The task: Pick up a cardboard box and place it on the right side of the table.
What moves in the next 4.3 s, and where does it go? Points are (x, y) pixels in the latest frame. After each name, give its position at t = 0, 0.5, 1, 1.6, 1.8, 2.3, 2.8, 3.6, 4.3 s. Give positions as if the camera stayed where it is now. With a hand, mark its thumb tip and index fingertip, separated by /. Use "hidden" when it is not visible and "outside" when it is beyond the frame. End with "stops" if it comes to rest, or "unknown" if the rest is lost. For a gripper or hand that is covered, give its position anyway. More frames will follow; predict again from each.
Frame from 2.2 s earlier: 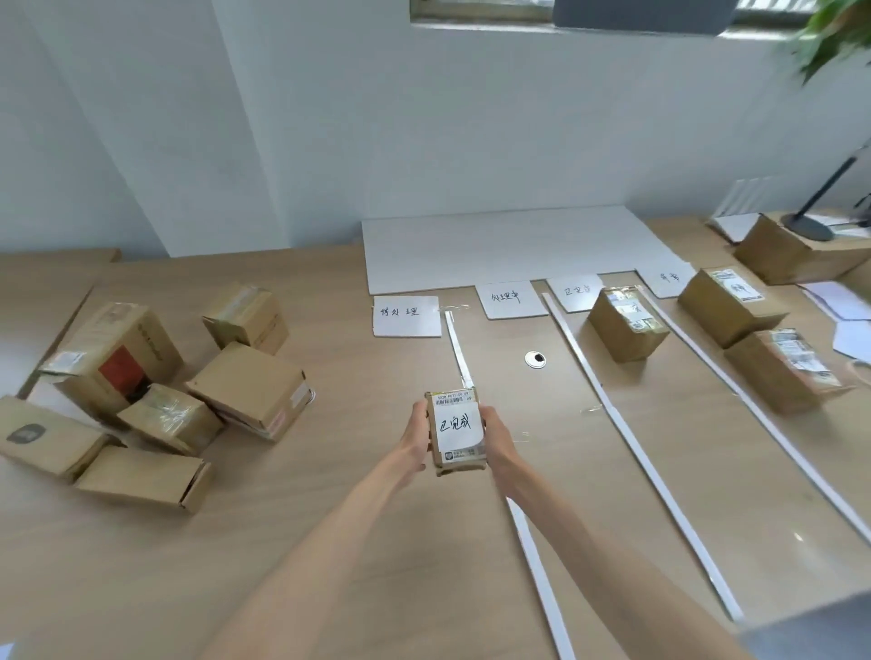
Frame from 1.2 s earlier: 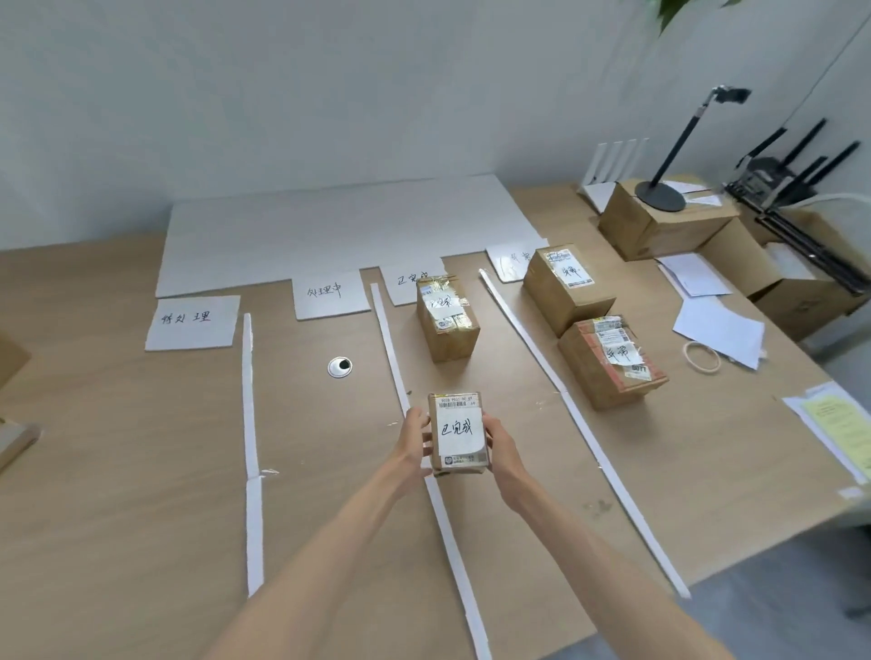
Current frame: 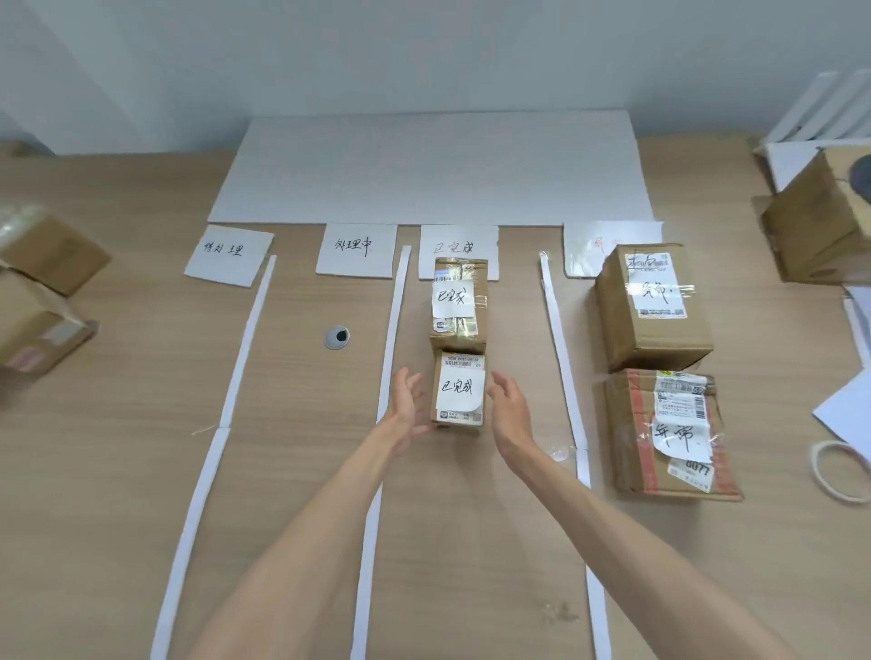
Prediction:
wide cardboard box with red-printed tape: (38, 327) (38, 327) (38, 327) (38, 327) (38, 327) (38, 327) (38, 313) outside outside
left hand: (405, 369)/(422, 373) (199, 456)/(240, 438) outside outside outside outside outside outside outside
right hand: (493, 390)/(490, 375) (362, 402)/(364, 380) (63, 543)/(99, 502) outside outside outside/(11, 315) (8, 287)/(34, 289) outside outside

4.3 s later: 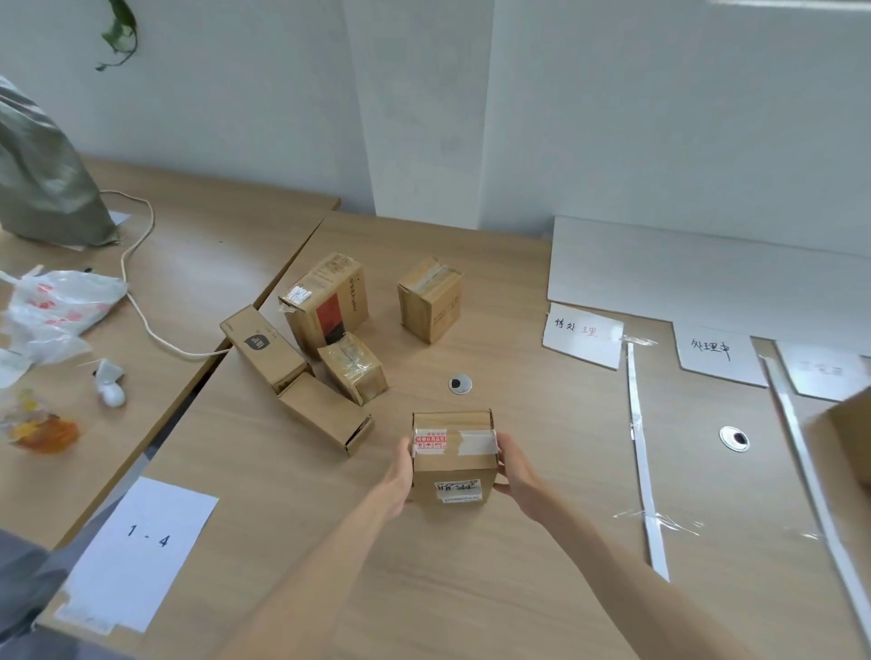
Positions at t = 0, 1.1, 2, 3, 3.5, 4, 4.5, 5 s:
wide cardboard box with red-printed tape: (455, 457) (451, 412) (462, 428) (471, 440) (537, 468) (670, 494) (713, 508) (711, 429)
left hand: (407, 441)/(441, 458) (407, 370)/(422, 386) (413, 349)/(419, 362) (448, 368)/(450, 390) (513, 417)/(537, 448) (679, 479)/(706, 526) (757, 494)/(788, 527) (747, 390)/(775, 409)
right hand: (495, 435)/(474, 445) (491, 377)/(471, 387) (526, 422)/(511, 435) (529, 425)/(504, 428) (587, 446)/(568, 453) (805, 522)/(777, 532) (861, 504)/(826, 515) (832, 396)/(800, 406)

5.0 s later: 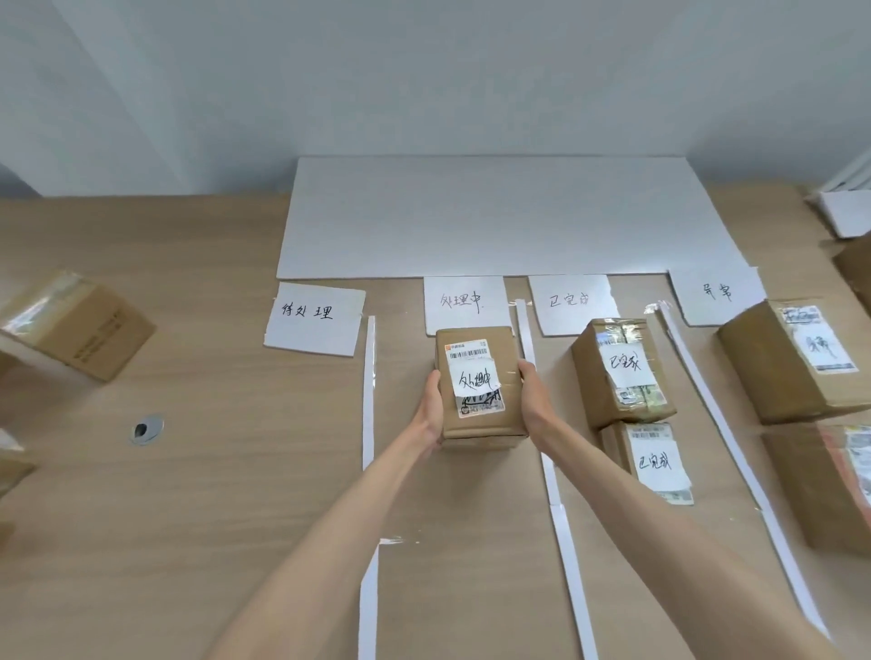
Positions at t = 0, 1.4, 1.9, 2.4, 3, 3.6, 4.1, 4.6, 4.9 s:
left hand: (438, 375)/(473, 388) outside outside outside outside outside outside outside outside
right hand: (519, 363)/(495, 379) outside outside outside outside outside outside outside outside

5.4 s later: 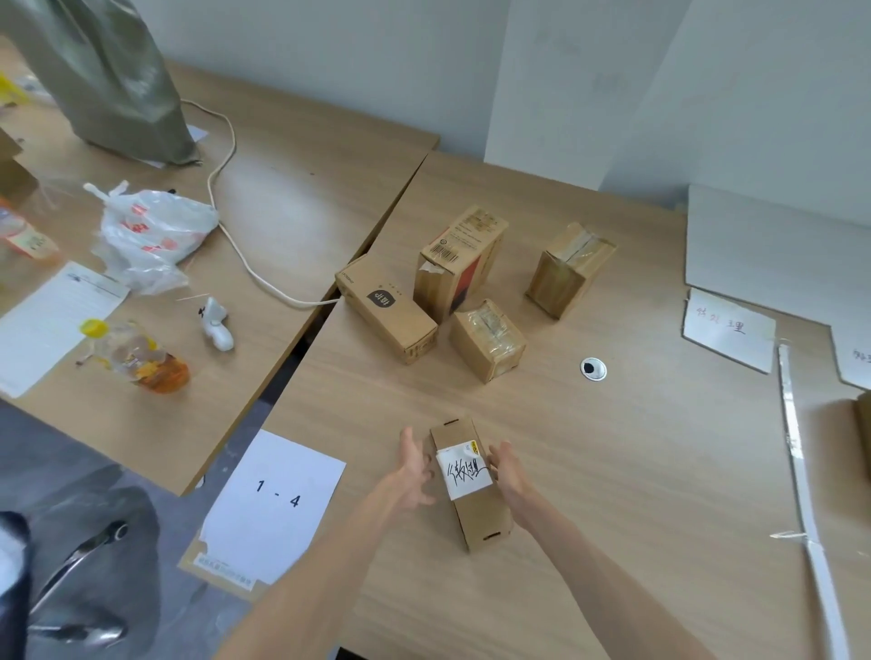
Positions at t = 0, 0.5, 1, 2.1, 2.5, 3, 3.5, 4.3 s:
narrow plain cardboard box: (470, 483) (499, 478) (686, 536) (745, 417) (749, 407) stops
left hand: (411, 428)/(431, 439) (476, 423)/(502, 446) (696, 485)/(725, 520) (772, 371)/(782, 390) (774, 364)/(793, 387) (763, 345)/(729, 351) (600, 378)/(574, 383) (443, 335)/(445, 351)
right hand: (503, 444)/(489, 452) (539, 453)/(502, 462) (779, 541)/(721, 523) (812, 391)/(785, 399) (823, 378)/(788, 385) outside/(848, 371) (731, 399)/(690, 395) (543, 330)/(540, 334)

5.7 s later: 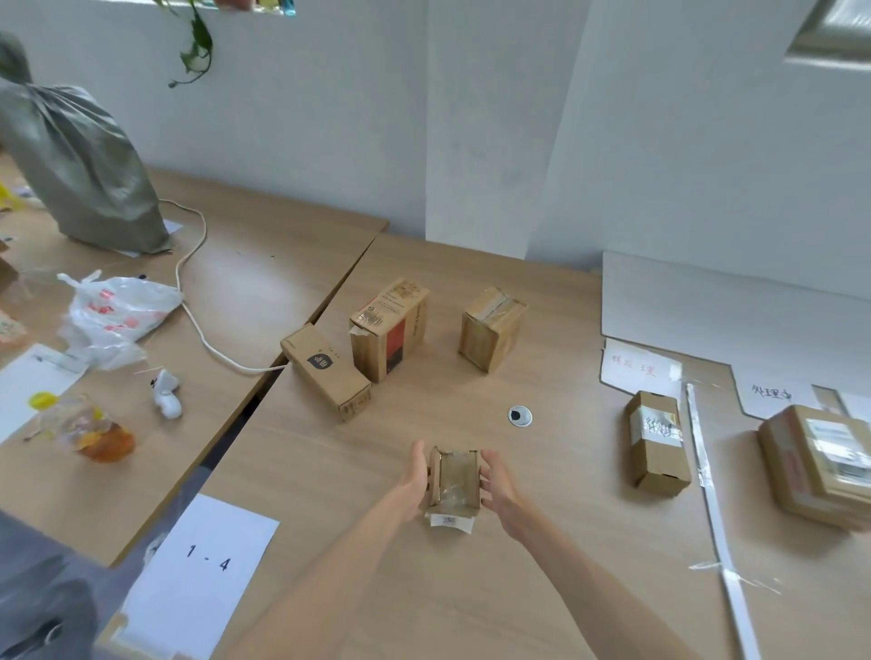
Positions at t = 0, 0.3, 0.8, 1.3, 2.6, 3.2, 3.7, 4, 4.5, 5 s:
small tape-wrapped cardboard box: (453, 486) (457, 485) (462, 495) (464, 499) (469, 483) (711, 577) outside outside outside outside
left hand: (426, 445)/(445, 463) (434, 465)/(458, 481) (435, 436)/(437, 473) (440, 460)/(464, 497) (433, 451)/(460, 476) (673, 524)/(688, 552) outside outside outside outside
right hand: (488, 455)/(469, 462) (487, 473)/(463, 482) (505, 450)/(485, 467) (499, 471)/(468, 485) (509, 462)/(484, 471) (771, 579)/(740, 579) outside outside outside outside

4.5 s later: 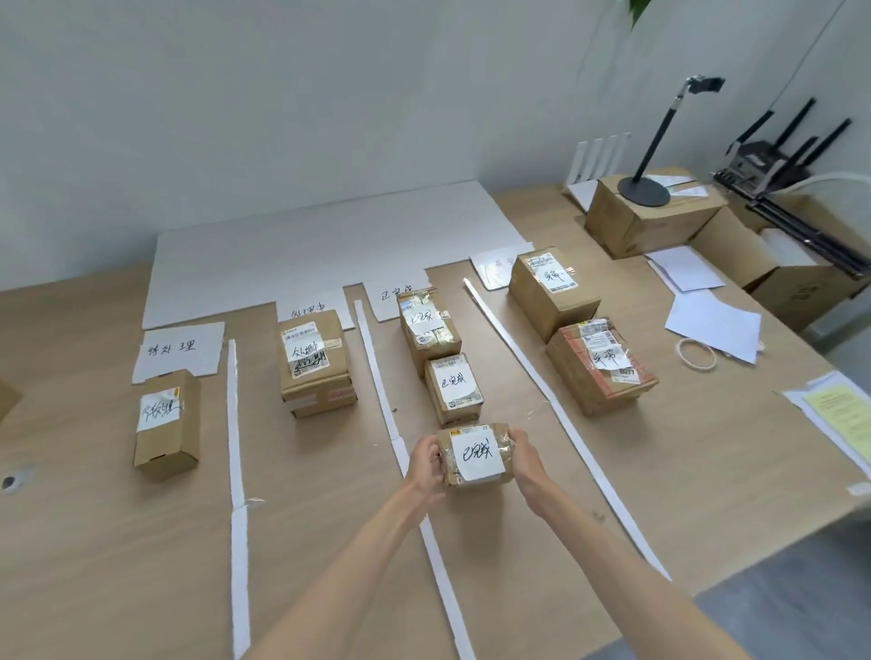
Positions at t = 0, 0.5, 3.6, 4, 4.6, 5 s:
small tape-wrapped cardboard box: (475, 456) (481, 427) hidden hidden hidden hidden
left hand: (441, 440)/(464, 448) (427, 413)/(425, 420) unknown
right hand: (509, 436)/(485, 450) (518, 390)/(508, 393) unknown

